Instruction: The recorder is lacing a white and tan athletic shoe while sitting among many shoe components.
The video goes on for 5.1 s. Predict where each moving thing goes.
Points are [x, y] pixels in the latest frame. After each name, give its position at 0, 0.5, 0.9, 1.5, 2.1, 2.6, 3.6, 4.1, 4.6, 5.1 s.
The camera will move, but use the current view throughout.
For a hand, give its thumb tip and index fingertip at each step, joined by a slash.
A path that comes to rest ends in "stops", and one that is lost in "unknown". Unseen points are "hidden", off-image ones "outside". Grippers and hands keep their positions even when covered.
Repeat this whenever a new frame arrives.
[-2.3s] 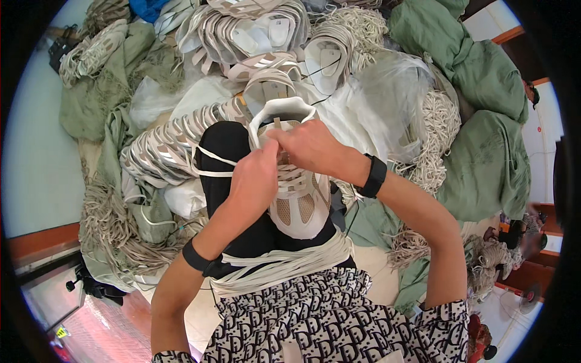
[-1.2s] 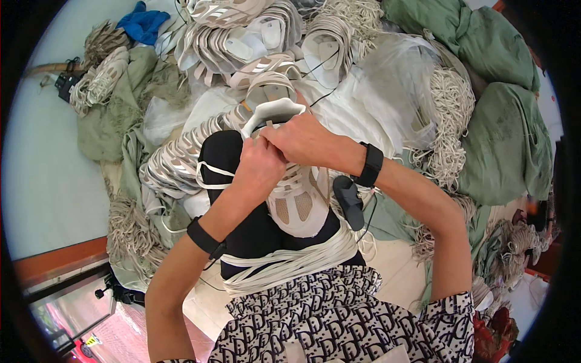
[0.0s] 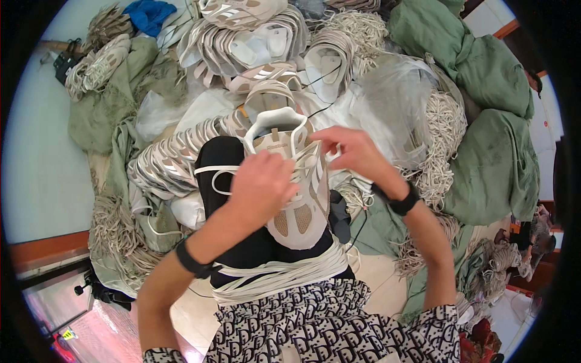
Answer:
left hand: [290, 185]/[289, 170] [279, 165]/[279, 170] [283, 158]/[287, 159] [267, 165]/[263, 165] [287, 167]/[281, 167] [278, 155]/[276, 155] [268, 157]/[268, 157] [260, 168]/[261, 163] [219, 155]/[219, 158] [196, 148]/[199, 148]
right hand: [331, 163]/[316, 142] [303, 174]/[297, 160] [300, 176]/[300, 175] [302, 175]/[304, 176] [300, 172]/[303, 175] [303, 168]/[307, 166] [303, 163]/[305, 160] [298, 161]/[300, 163] [296, 165]/[303, 168] [298, 158]/[296, 155]

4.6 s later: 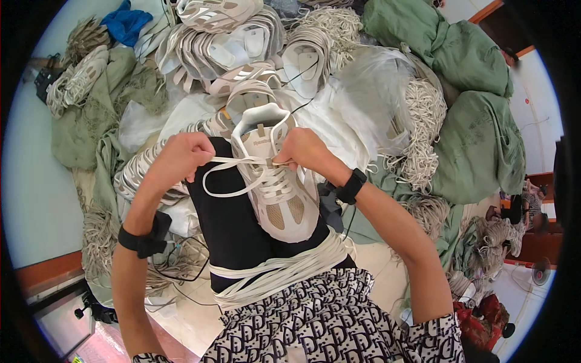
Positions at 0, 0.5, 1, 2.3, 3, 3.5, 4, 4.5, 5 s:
left hand: [207, 156]/[208, 158] [184, 150]/[187, 150] [185, 151]/[188, 151] [277, 199]/[268, 190] [272, 182]/[265, 179] [271, 180]/[271, 181] [251, 166]/[257, 153] [256, 176]/[246, 178] [264, 142]/[268, 140]
right hand: [284, 161]/[292, 162] [288, 151]/[285, 148] [318, 135]/[317, 132] [283, 193]/[278, 189] [285, 156]/[271, 148] [309, 144]/[294, 138] [334, 113]/[324, 109] [349, 112]/[340, 109] [286, 162]/[263, 137]

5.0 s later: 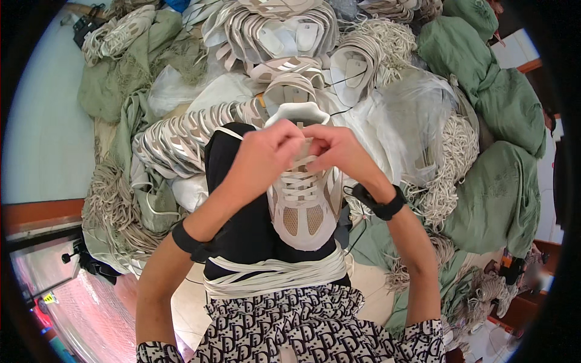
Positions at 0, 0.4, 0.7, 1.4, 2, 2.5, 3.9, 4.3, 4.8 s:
left hand: [295, 144]/[299, 143] [301, 173]/[297, 169] [283, 174]/[280, 181] [293, 170]/[298, 163] [233, 166]/[230, 169] [216, 154]/[219, 149] [133, 139]/[137, 132] [266, 163]/[266, 159] [276, 179]/[277, 170]
right hand: [312, 168]/[294, 138] [307, 168]/[298, 155] [324, 159]/[311, 146] [369, 132]/[370, 132] [366, 140]/[366, 141] [393, 145]/[396, 146] [472, 141]/[470, 136] [290, 170]/[285, 167] [294, 188]/[288, 183]

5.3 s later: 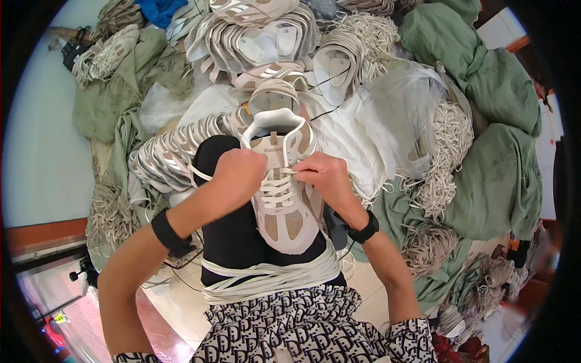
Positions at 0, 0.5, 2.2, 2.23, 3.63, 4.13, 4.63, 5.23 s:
left hand: [259, 173]/[256, 172] [281, 159]/[282, 159] [260, 152]/[270, 159] [265, 148]/[277, 155] [103, 142]/[104, 144] [254, 170]/[256, 160] [258, 158]/[256, 155] [235, 156]/[238, 152]
right hand: [300, 173]/[297, 167] [302, 168]/[306, 167] [277, 173]/[276, 162] [266, 179]/[265, 169] [442, 100]/[434, 96] [298, 161]/[279, 142] [302, 157]/[290, 151] [297, 162]/[300, 163]

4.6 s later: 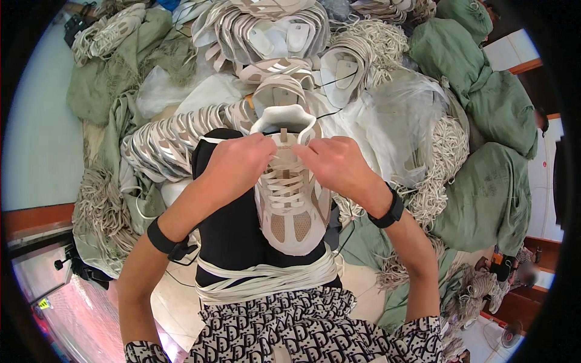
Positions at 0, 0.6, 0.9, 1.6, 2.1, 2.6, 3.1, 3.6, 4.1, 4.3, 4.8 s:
left hand: [267, 157]/[266, 154] [243, 153]/[247, 149] [197, 154]/[202, 145] [117, 113]/[123, 102] [93, 147]/[96, 141] [250, 152]/[252, 148] [257, 173]/[262, 163] [267, 162]/[261, 162] [284, 154]/[285, 154] [289, 154]/[292, 151] [293, 159]/[296, 161]
right hand: [312, 160]/[300, 153] [306, 164]/[309, 165] [320, 161]/[324, 166] [408, 127]/[403, 110] [447, 126]/[444, 121] [297, 155]/[294, 154] [281, 172]/[279, 174] [316, 161]/[313, 158] [312, 163]/[313, 159] [317, 163]/[322, 165] [316, 163]/[321, 166]

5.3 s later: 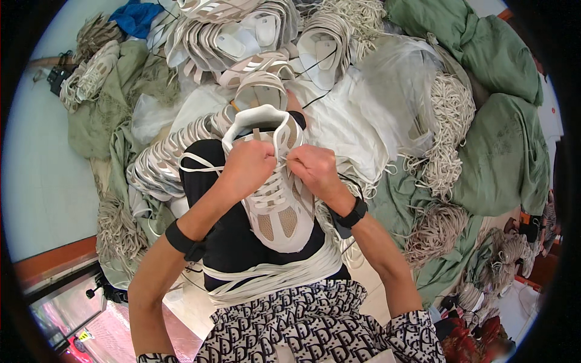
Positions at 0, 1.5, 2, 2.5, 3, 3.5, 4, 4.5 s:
white and tan shoe upper: [272, 180] [273, 181] [265, 184] [270, 185] [260, 184] [254, 179] [268, 176] [267, 176]
flat cream shoelace: [267, 182] [268, 183] [254, 184] [264, 184] [251, 183] [246, 174] [259, 169] [260, 170]
left hand: [270, 161]/[273, 163] [274, 151]/[275, 155] [216, 159]/[220, 165] [276, 160]/[276, 161] [198, 190]/[204, 193] [167, 144]/[182, 138] [112, 170]/[112, 162] [143, 155]/[143, 146]
right hand: [291, 160]/[295, 159] [287, 158]/[287, 152] [281, 160]/[269, 130] [290, 158]/[282, 136] [282, 155]/[279, 137] [348, 115]/[337, 118] [394, 79]/[386, 79] [389, 85]/[382, 83]

